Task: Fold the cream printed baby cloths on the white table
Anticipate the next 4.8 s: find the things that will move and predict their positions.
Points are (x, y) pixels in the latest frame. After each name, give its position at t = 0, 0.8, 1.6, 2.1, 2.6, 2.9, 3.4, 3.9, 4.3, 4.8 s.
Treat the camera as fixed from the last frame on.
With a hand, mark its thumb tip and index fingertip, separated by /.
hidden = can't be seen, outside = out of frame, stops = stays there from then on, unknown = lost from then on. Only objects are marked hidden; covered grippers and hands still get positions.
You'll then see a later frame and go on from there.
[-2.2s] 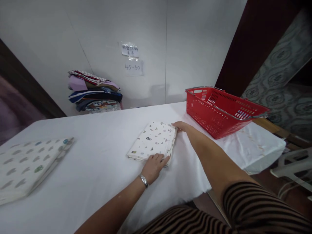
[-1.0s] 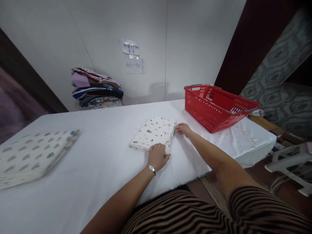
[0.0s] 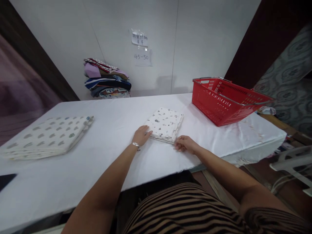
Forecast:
folded cream baby cloth with small prints: (164, 125) (162, 127) (164, 132) (166, 133) (152, 128) (147, 124) stops
left hand: (151, 131)/(149, 128) (146, 131)/(145, 131) (152, 117)/(150, 120) (156, 114)/(154, 118) (133, 114)/(133, 121) (136, 129)/(135, 132) (134, 145)/(133, 139) (137, 142)/(138, 138) (141, 142)/(141, 137) (142, 138)/(143, 137)
right hand: (175, 140)/(177, 141) (174, 140)/(176, 145) (161, 118)/(165, 114) (172, 116)/(175, 114) (152, 113)/(154, 109) (142, 128)/(143, 122) (143, 129)/(143, 125) (162, 138)/(158, 132) (164, 135)/(158, 133) (160, 134)/(157, 132)

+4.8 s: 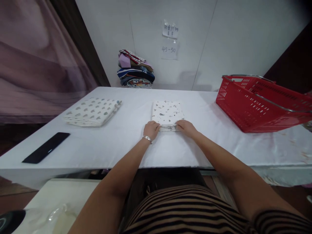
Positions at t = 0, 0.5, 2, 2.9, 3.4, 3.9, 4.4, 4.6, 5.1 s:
left hand: (160, 126)/(161, 126) (165, 129)/(168, 130) (168, 128)/(169, 129) (169, 130)/(171, 130) (169, 130)/(171, 131) (169, 131)/(171, 133) (174, 129)/(176, 128) (177, 128)/(179, 127) (179, 128)/(180, 128)
right hand: (177, 126)/(174, 124) (177, 125)/(176, 128) (177, 122)/(179, 128) (165, 115)/(166, 111) (166, 111)/(167, 108) (159, 109)/(161, 105) (173, 117)/(172, 115) stops

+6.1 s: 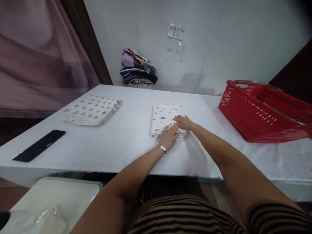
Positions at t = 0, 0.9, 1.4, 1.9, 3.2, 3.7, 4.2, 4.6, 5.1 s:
left hand: (176, 136)/(178, 136) (156, 130)/(158, 130) (154, 125)/(154, 124) unknown
right hand: (174, 124)/(173, 120) (161, 137)/(158, 135) (158, 136)/(157, 135) (159, 136)/(155, 136) (155, 140)/(153, 143) (155, 143)/(152, 141) (163, 149)/(156, 143) (181, 141)/(175, 135) (183, 135)/(179, 134)

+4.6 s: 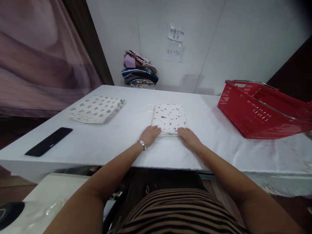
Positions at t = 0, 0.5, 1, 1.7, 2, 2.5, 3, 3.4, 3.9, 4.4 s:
left hand: (157, 134)/(162, 132) (162, 132)/(163, 132) (162, 132)/(163, 133) (168, 133)/(168, 128) (167, 134)/(171, 131) (170, 131)/(171, 128) (165, 122)/(162, 117) (165, 121)/(162, 117) (165, 110)/(162, 107) (165, 110)/(162, 107)
right hand: (182, 137)/(176, 131) (184, 131)/(180, 131) (184, 132)/(181, 132) (186, 133)/(182, 132) (179, 128)/(176, 126) (171, 123)/(175, 117) (168, 116)/(173, 110) (172, 113)/(177, 109) (172, 113)/(176, 109) (169, 109)/(174, 105)

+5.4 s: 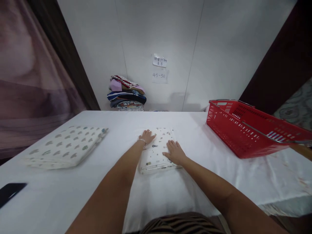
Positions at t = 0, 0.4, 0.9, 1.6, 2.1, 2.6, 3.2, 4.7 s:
folded cream baby cloth with small prints: (160, 150) (161, 148) (162, 148) (154, 149) (154, 150) (156, 150) (158, 147) (159, 149)
left hand: (155, 136)/(153, 132) (160, 163)/(160, 154) (147, 158)/(145, 153) (138, 152)/(135, 144) (135, 154)/(131, 151) (136, 145)/(136, 140) (173, 155)/(173, 149) (184, 152)/(184, 151)
right hand: (164, 152)/(167, 143) (163, 153)/(167, 143) (176, 146)/(179, 138) (170, 156)/(176, 143) (173, 132)/(175, 130) (176, 142)/(177, 140) (186, 141)/(186, 148) (189, 150)/(188, 148)

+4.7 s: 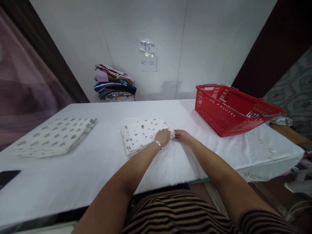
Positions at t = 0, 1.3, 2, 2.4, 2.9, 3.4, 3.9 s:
folded cream baby cloth with small prints: (145, 135) (144, 135) (149, 134) (156, 135) (160, 140) stops
left hand: (169, 136)/(170, 135) (170, 135)/(171, 133) (146, 145)/(145, 138) (136, 148)/(133, 142) (136, 140)/(134, 138) (142, 130)/(138, 131) (140, 130)/(139, 132)
right hand: (173, 133)/(173, 132) (172, 133)/(171, 131) (170, 134)/(172, 132) (177, 138)/(177, 134) (180, 141)/(181, 133) (154, 146)/(152, 140) (154, 147)/(153, 141)

